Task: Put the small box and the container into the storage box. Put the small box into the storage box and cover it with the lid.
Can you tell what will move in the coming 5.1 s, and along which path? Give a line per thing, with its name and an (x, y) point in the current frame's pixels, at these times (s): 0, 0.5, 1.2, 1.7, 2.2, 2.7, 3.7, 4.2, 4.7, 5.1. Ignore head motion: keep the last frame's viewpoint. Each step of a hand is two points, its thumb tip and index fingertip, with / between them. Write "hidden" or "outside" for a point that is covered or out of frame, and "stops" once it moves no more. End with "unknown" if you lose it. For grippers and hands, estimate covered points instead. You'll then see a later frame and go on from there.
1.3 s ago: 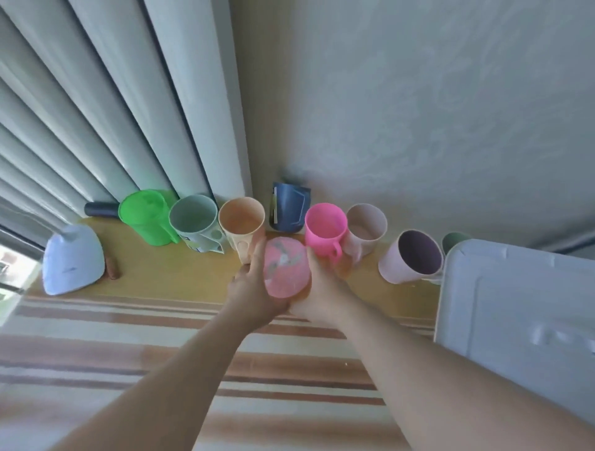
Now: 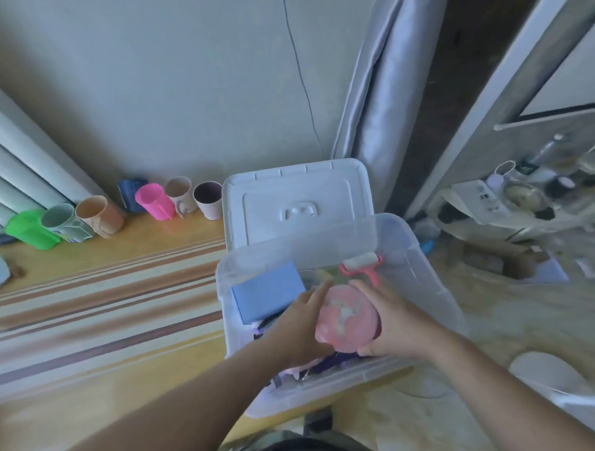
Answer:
round pink container: (347, 318) (350, 326) (350, 332) stops
small box with light blue lid and yellow valve: hidden hidden hidden outside outside outside (110, 272) (357, 256) (349, 267) (334, 274)
left hand: (336, 347)/(332, 279) (352, 352)/(341, 291) (347, 339)/(341, 294) (115, 310)/(97, 279) outside outside (73, 317)/(38, 249) (339, 278)/(323, 239) (325, 278)/(318, 252) (313, 289)/(307, 273)
right hand: (358, 355)/(348, 277) (371, 357)/(355, 288) (356, 344)/(343, 287) (198, 288)/(188, 260) outside outside (148, 308)/(138, 245) (379, 285)/(371, 240) (375, 286)/(355, 247) (354, 286)/(342, 253)

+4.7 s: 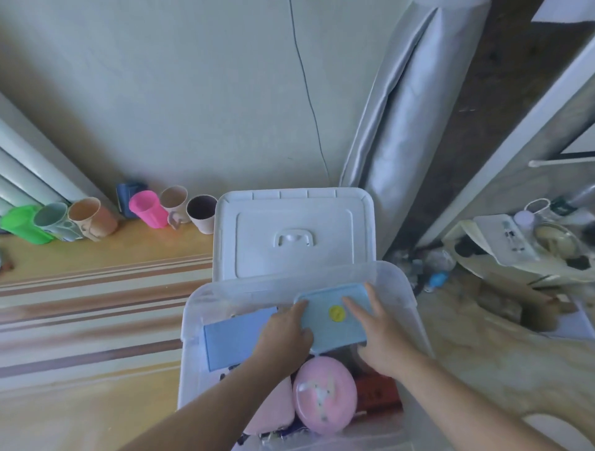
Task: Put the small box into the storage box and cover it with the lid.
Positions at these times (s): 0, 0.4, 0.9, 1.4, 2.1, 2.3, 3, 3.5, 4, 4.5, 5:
small box with light blue lid and yellow valve: (335, 316) (317, 322) (320, 324) (320, 318) (320, 318) (320, 318) hidden hidden hidden hidden hidden
white storage box lid with handle: (294, 239) (294, 239) (294, 239) (294, 239) (295, 233) (294, 225) (308, 323) (306, 352) (306, 367) (289, 328) (283, 308)
left hand: (303, 329)/(302, 296) (289, 338)/(287, 317) (306, 355)/(305, 320) (242, 252)/(251, 247) (226, 233)/(204, 235) (185, 209)/(217, 231) (219, 342)/(226, 298) (235, 378)/(227, 352) outside/(286, 417) (263, 434)/(270, 368) (267, 383)/(264, 336)
right hand: (361, 343)/(344, 294) (334, 343)/(329, 299) (325, 350)/(320, 317) (372, 240)/(365, 229) (362, 245)/(370, 239) (383, 222)/(389, 225) (402, 309)/(396, 273) (378, 378)/(382, 352) outside/(375, 372) (383, 417)/(359, 333) (362, 385)/(351, 306)

